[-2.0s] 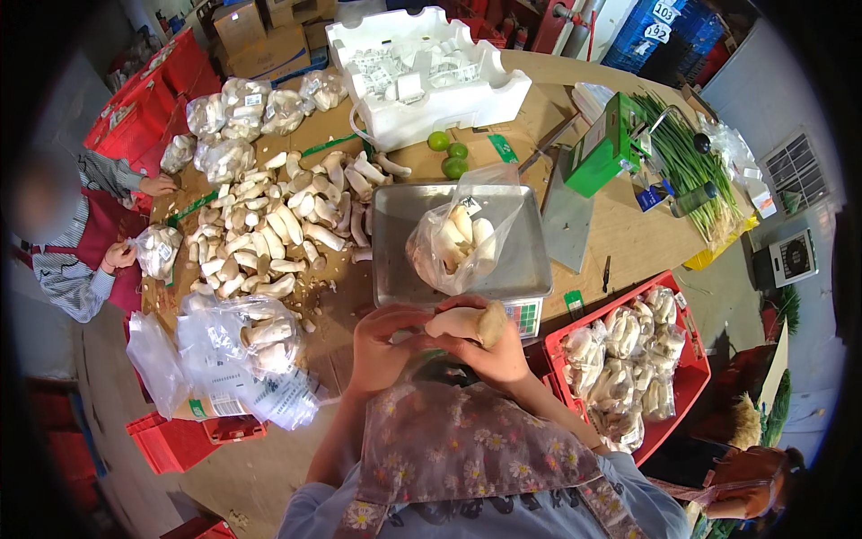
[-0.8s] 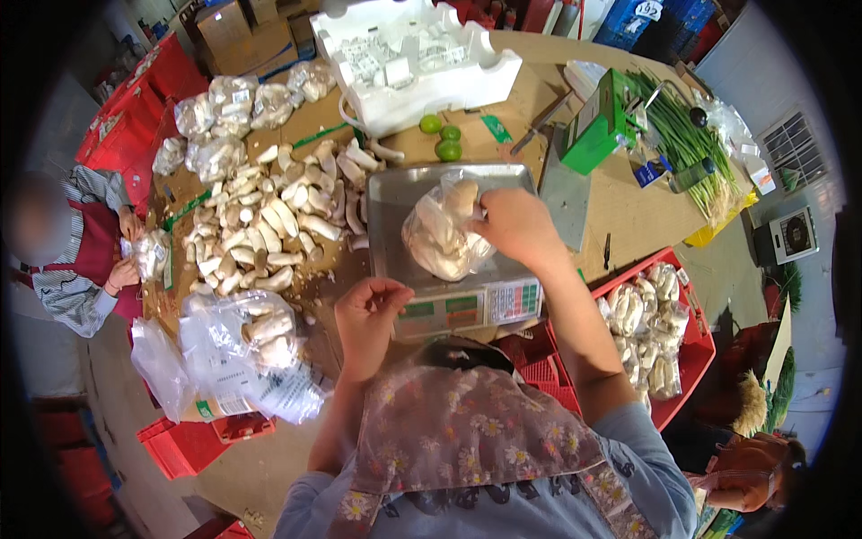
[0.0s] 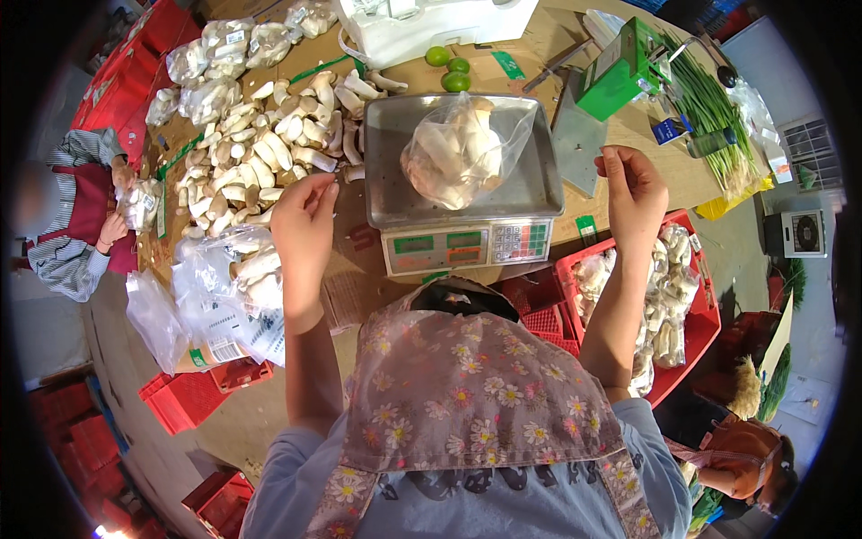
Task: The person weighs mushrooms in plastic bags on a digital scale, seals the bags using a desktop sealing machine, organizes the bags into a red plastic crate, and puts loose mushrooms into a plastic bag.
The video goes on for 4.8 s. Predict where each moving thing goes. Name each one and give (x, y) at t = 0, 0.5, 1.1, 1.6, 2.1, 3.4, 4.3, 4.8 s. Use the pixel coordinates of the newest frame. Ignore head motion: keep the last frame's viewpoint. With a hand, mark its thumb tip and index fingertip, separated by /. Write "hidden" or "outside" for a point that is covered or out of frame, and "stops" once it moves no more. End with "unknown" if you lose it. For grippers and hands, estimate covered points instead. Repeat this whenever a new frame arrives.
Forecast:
clear plastic bag of mushrooms: (457, 156) (467, 155) (467, 141) (484, 141) (466, 148) (469, 179) (468, 177) (482, 175)
left hand: (330, 188)/(327, 181) (488, 98)/(449, 88) (415, 97)/(400, 99) (468, 92)/(429, 78) (442, 80)/(439, 75) (426, 179)/(432, 144) (451, 166)/(452, 141) (460, 158)/(457, 133)
right hand: (610, 151)/(605, 153) (519, 115)/(529, 152) (540, 108)/(536, 102) (521, 104)/(528, 88) (485, 165)/(504, 149) (476, 162)/(478, 158) (501, 169)/(511, 144) (508, 203)/(533, 129)

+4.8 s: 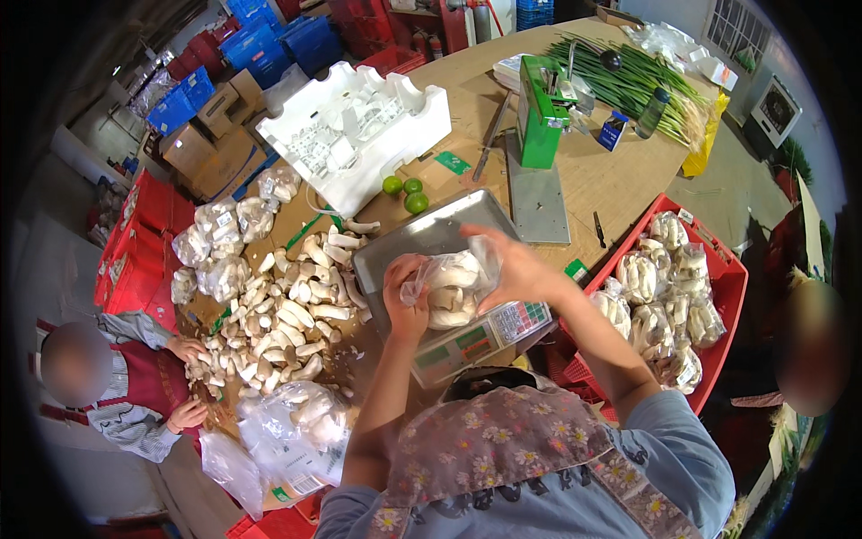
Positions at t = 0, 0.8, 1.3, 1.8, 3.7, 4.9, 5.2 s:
clear plastic bag of mushrooms: (451, 287) (436, 309) (429, 319) (423, 311) (443, 292) (529, 322) (568, 320)
left hand: (430, 282)/(420, 261) (467, 301)/(461, 251) (448, 291)/(451, 265) (429, 277)/(432, 268) (452, 274)/(447, 253) (489, 297)/(484, 289) (502, 282)/(509, 293)
right hand: (480, 300)/(471, 233) (437, 308)/(444, 249) (427, 295)/(423, 288) (404, 303)/(395, 302) (444, 290)/(434, 252) (567, 325)/(540, 292) (589, 354)/(607, 279)

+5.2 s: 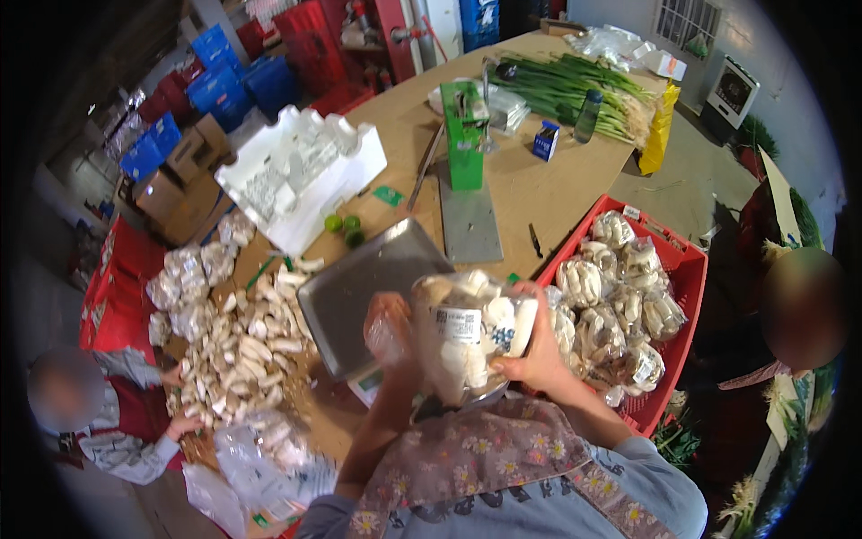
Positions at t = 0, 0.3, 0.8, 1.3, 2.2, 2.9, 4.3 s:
clear plastic bag of mushrooms: (469, 334) (480, 327) (466, 305) (523, 342) (518, 244) (484, 165) (471, 166)
sealing machine lever with black knob: (494, 63) (494, 63) (494, 63) (494, 63) (494, 63) (494, 63) (493, 84)
left hand: (397, 305)/(410, 314) (406, 302)/(417, 308) (438, 331)/(434, 326) (486, 311)/(484, 302) (508, 219)/(504, 219) (477, 137)/(478, 136) (457, 135)/(453, 139)
right hand: (491, 365)/(512, 289) (498, 376)/(519, 313) (496, 337)/(470, 348) (545, 302)/(532, 286) (522, 263)/(548, 227) (492, 173)/(506, 158) (484, 80)/(485, 90)

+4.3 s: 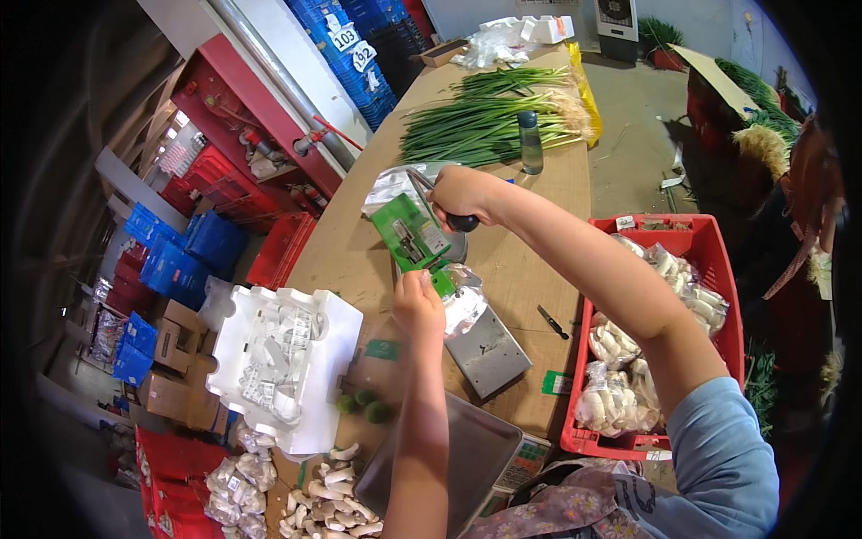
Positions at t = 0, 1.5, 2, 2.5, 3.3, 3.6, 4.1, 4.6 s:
clear plastic bag of mushrooms: (459, 300) (454, 295) (466, 291) (607, 247) (702, 253) stops
sealing machine lever with black knob: (438, 199) (431, 170) stops
left hand: (426, 273)/(423, 278) (417, 260)/(418, 260) (442, 244)/(444, 242) (564, 229)/(575, 223) (576, 380)/(578, 367) (567, 398)/(569, 388) (619, 437)/(606, 437) (611, 424)/(598, 426)
right hand: (423, 197)/(432, 213) (534, 313)/(531, 291) (599, 370)/(601, 362) (625, 285)/(584, 293) (684, 273)/(697, 246) (676, 275)/(692, 255) (680, 412)/(691, 399) (691, 517)/(694, 510)

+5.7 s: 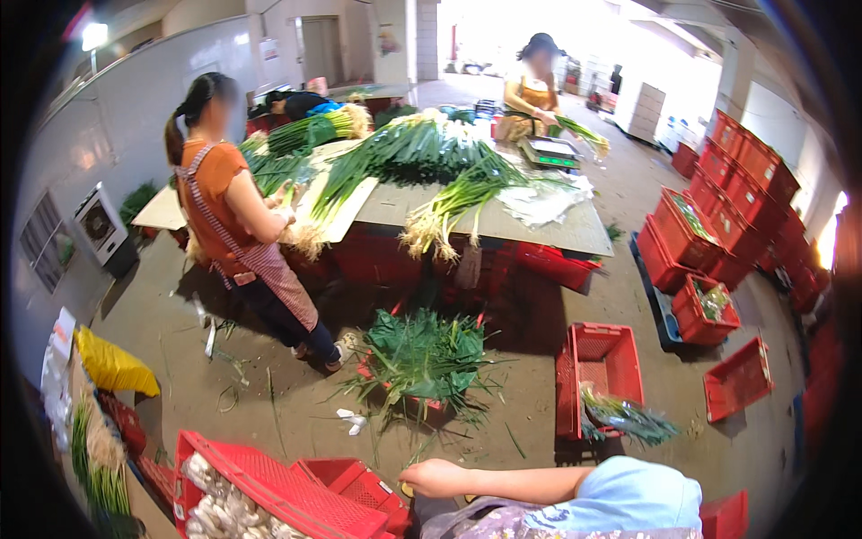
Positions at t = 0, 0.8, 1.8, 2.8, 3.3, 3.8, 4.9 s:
red plastic crate of bagged mushrooms: (263, 505) outside outside (376, 517) (370, 502) (342, 483) (394, 489)
right hand: (410, 487)/(406, 482) (215, 473)/(211, 473) (210, 487)/(211, 474) (324, 376)/(328, 373) (363, 361)/(371, 358) (371, 344)/(379, 345) (394, 379)/(399, 375)

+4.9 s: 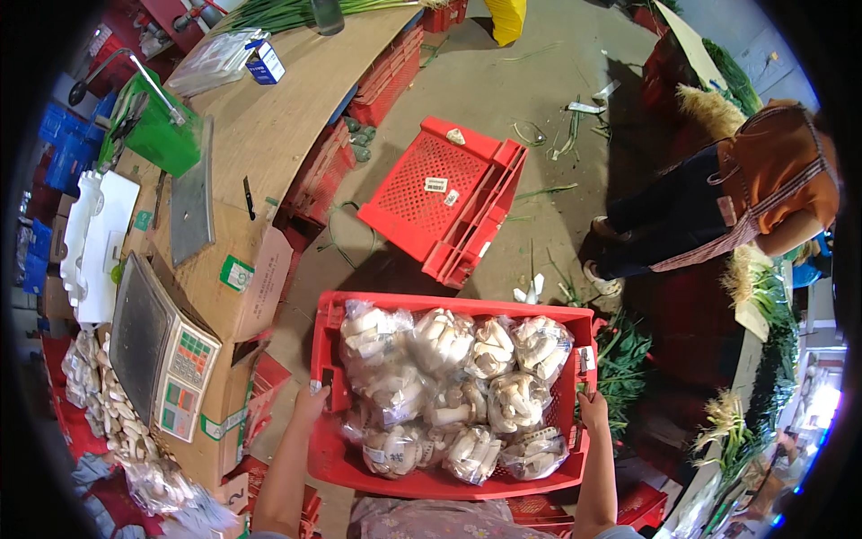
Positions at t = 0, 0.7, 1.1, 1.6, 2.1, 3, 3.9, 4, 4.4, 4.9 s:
red plastic crate of bagged mushrooms: (451, 392) (422, 351) (426, 332) (410, 312) (410, 327) stops
left hand: (328, 388)/(327, 392) (325, 334)/(324, 339) (345, 292)/(341, 300) (375, 310)/(358, 296) (399, 276)/(388, 259) (411, 326)/(411, 305) (419, 458)/(403, 451) (430, 462)/(414, 458) (469, 482)/(465, 481) (478, 511)/(480, 509)
right hand: (580, 396)/(583, 401) (523, 363)/(525, 367) (502, 374)/(502, 376) (490, 304)/(500, 289) (459, 322)/(469, 298) (486, 320)/(489, 305) (495, 361)/(503, 370) (498, 339)/(508, 349) (472, 348)/(487, 347) (384, 451)/(391, 440)

